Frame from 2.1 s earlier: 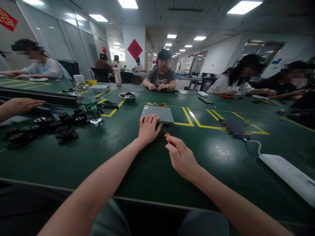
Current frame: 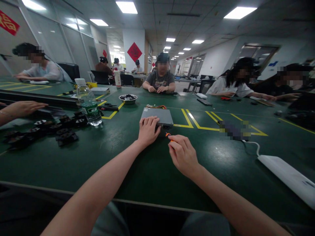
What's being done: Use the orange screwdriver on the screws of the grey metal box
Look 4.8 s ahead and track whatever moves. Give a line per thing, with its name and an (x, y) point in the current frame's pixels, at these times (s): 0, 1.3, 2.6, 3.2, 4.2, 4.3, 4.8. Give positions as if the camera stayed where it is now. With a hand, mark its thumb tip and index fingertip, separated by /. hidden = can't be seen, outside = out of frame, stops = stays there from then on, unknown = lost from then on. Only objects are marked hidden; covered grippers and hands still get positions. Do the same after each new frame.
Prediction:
right hand: (236, 146)/(232, 144) (236, 148)/(231, 144) (236, 148)/(233, 145) (234, 148)/(233, 144) (234, 149)/(231, 146) (233, 147)/(233, 144) (235, 151)/(233, 151)

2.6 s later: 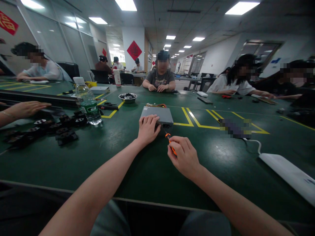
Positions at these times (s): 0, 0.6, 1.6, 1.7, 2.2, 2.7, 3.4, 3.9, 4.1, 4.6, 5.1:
orange and black screwdriver: (170, 141) (171, 140) (170, 141) (170, 141) (172, 141) (181, 140) (178, 138) (178, 137) (180, 137) (179, 137) (179, 140)
right hand: (236, 146)/(233, 143) (234, 146)/(232, 143) (234, 147)/(231, 145) (233, 146)/(233, 142) (234, 149)/(233, 149) (245, 146)/(244, 148) (242, 145)/(239, 144) (241, 146)/(238, 144) (242, 143)/(242, 142) (244, 145)/(239, 142) (243, 144)/(240, 140)

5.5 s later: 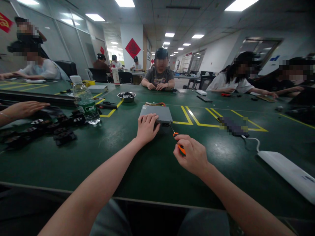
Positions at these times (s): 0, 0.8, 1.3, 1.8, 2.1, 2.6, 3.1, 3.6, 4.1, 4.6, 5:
orange and black screwdriver: (178, 140) (181, 142) (177, 145) (176, 145) (181, 142) (181, 143) (178, 144) (170, 145) (171, 141) (166, 145) (165, 145)
right hand: (243, 145)/(242, 144) (246, 141)/(248, 139) (242, 146)/(242, 146) (241, 148)/(239, 147) (243, 142)/(243, 137) (243, 144)/(242, 140) (240, 149)/(239, 147) (234, 149)/(232, 146) (238, 145)/(233, 141) (229, 150)/(226, 148) (228, 150)/(226, 149)

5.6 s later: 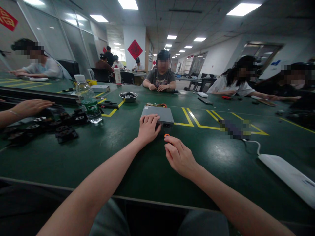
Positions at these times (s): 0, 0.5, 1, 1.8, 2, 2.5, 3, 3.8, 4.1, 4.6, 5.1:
orange and black screwdriver: (169, 140) (170, 142) (171, 139) (169, 139) (172, 137) (172, 139) (167, 141) (171, 140) (172, 139) (170, 141) (180, 142)
left hand: (224, 122)/(224, 116) (221, 121)/(224, 117) (221, 119)/(221, 122) (224, 122)/(224, 115) stops
right hand: (233, 148)/(228, 145) (234, 146)/(232, 142) (235, 146)/(233, 141) (235, 148)/(228, 145) (236, 144)/(234, 140) (235, 146)/(231, 143) (233, 147)/(228, 146) (233, 146)/(230, 144) (235, 146)/(231, 143) (234, 148)/(229, 146) (246, 148)/(243, 147)

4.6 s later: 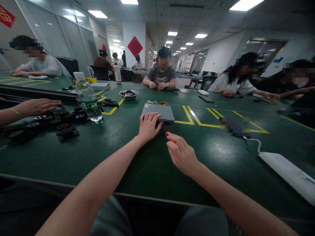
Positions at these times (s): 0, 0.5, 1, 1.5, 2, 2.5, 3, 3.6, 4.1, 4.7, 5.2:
orange and black screwdriver: (171, 138) (181, 140) (182, 139) (183, 138) (182, 138) (184, 136) (182, 136) (180, 136) stops
right hand: (235, 146)/(230, 143) (247, 145)/(244, 145) (247, 144)/(244, 143) (248, 142)/(246, 142) (245, 140)/(247, 136) (246, 140)/(249, 137) (245, 142)/(241, 139) (243, 142)/(240, 139) (245, 140)/(243, 138) (243, 141)/(243, 139) (245, 143)/(241, 140)

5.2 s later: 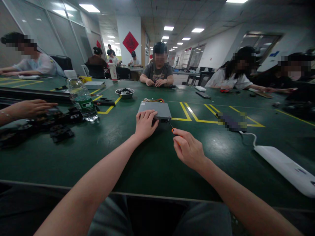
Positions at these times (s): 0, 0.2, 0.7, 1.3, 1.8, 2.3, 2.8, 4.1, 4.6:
orange and black screwdriver: (175, 134) (177, 134) (178, 134) (176, 138) (176, 139) (175, 142) (173, 143) (169, 139) (166, 136)
right hand: (241, 140)/(237, 137) (240, 137)/(240, 135) (241, 136)/(242, 134) (240, 140)/(239, 139) (238, 140)/(240, 139) (236, 144)/(237, 142) (234, 144)/(233, 141) (232, 139)/(233, 134) (230, 141)/(225, 139)

